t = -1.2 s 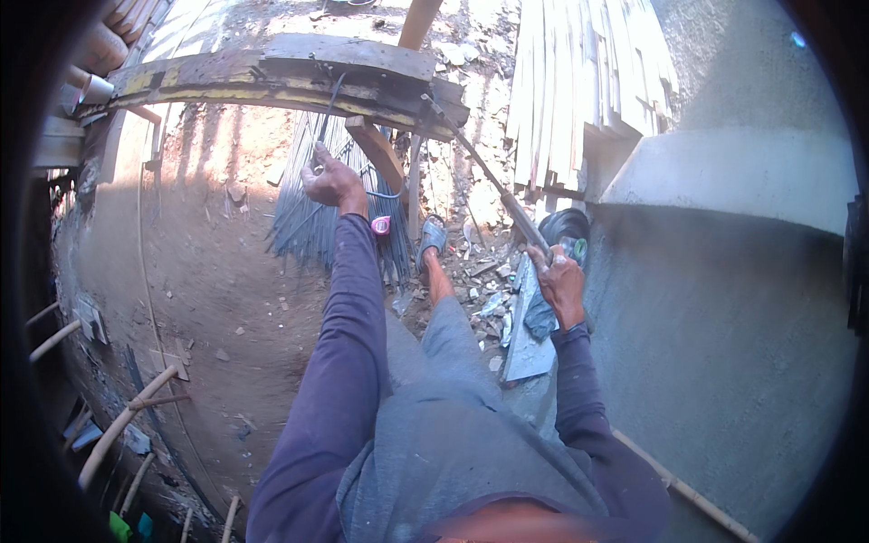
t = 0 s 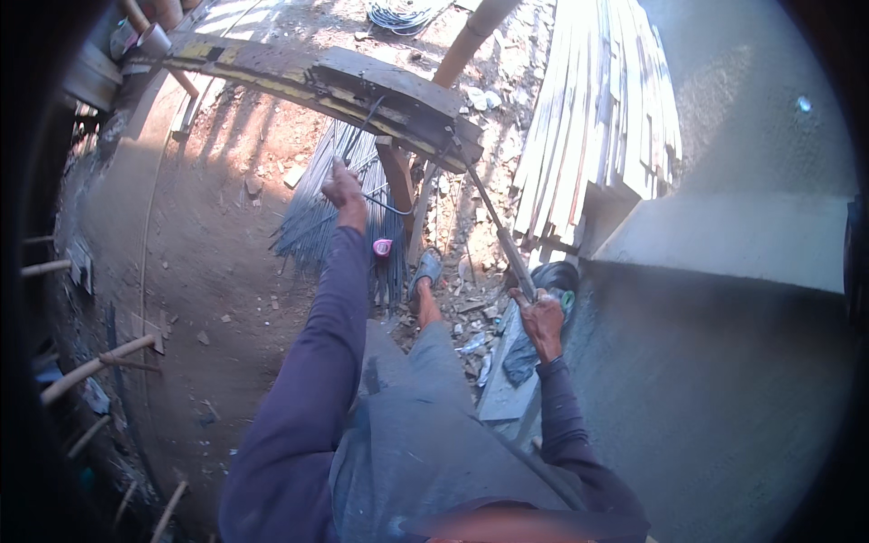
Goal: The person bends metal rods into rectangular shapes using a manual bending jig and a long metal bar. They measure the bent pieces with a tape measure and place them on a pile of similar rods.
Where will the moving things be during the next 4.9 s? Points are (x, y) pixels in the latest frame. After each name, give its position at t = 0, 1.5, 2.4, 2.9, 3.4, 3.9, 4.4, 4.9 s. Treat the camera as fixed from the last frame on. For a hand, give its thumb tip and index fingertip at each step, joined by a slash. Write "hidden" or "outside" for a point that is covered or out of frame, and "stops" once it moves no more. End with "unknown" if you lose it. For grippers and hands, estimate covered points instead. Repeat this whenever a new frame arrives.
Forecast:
rectangular bent metal rod: (369, 160) (272, 280) hidden hidden (225, 307) stops
long metal bending bar: (500, 231) (501, 265) (438, 312) (464, 337) (460, 327) (448, 290) (495, 314) (500, 302)
straight thin metal rod: hidden hidden (347, 214) (347, 214) (359, 223) (280, 185) (324, 70) (325, 100)
left hand: (336, 157)/(348, 162) (265, 325)/(261, 319) (339, 361)/(342, 363) (331, 231)/(329, 226) (323, 248)/(324, 241) (167, 228)/(175, 215) (282, 37)/(304, 35) (292, 65)/(304, 62)
right hand: (515, 292)/(533, 304) (507, 310)/(518, 325) (463, 355)/(486, 367) (476, 376)/(495, 388) (475, 373)/(492, 386) (473, 341)/(489, 342) (498, 363)/(508, 380) (508, 353)/(515, 369)

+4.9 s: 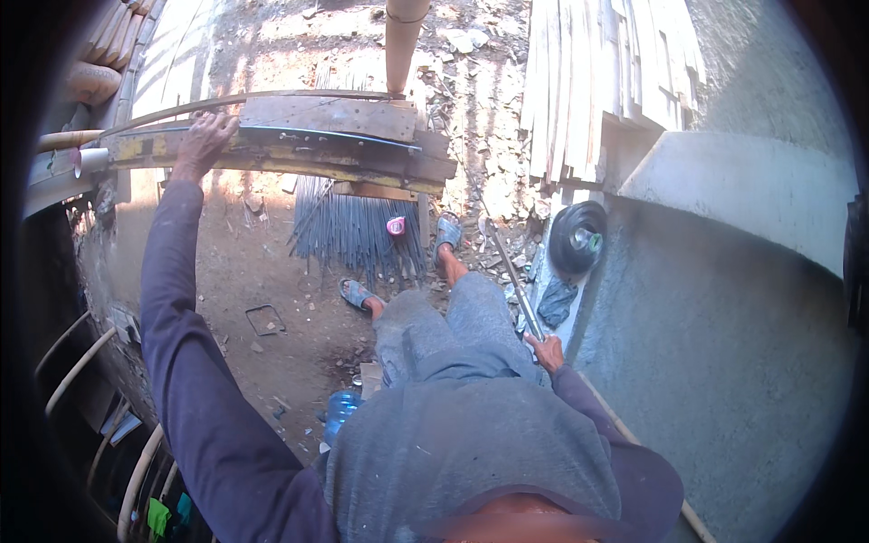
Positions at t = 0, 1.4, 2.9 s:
long metal bending bar: (516, 282) (552, 159) (516, 91)
straight thin metal rod: (278, 129) (275, 146) (281, 156)
left hand: (220, 130)/(231, 118) (205, 129)/(200, 146) (206, 133)/(200, 142)
right hand: (526, 337)/(536, 347) (623, 178)/(637, 171) (573, 37)/(569, 34)

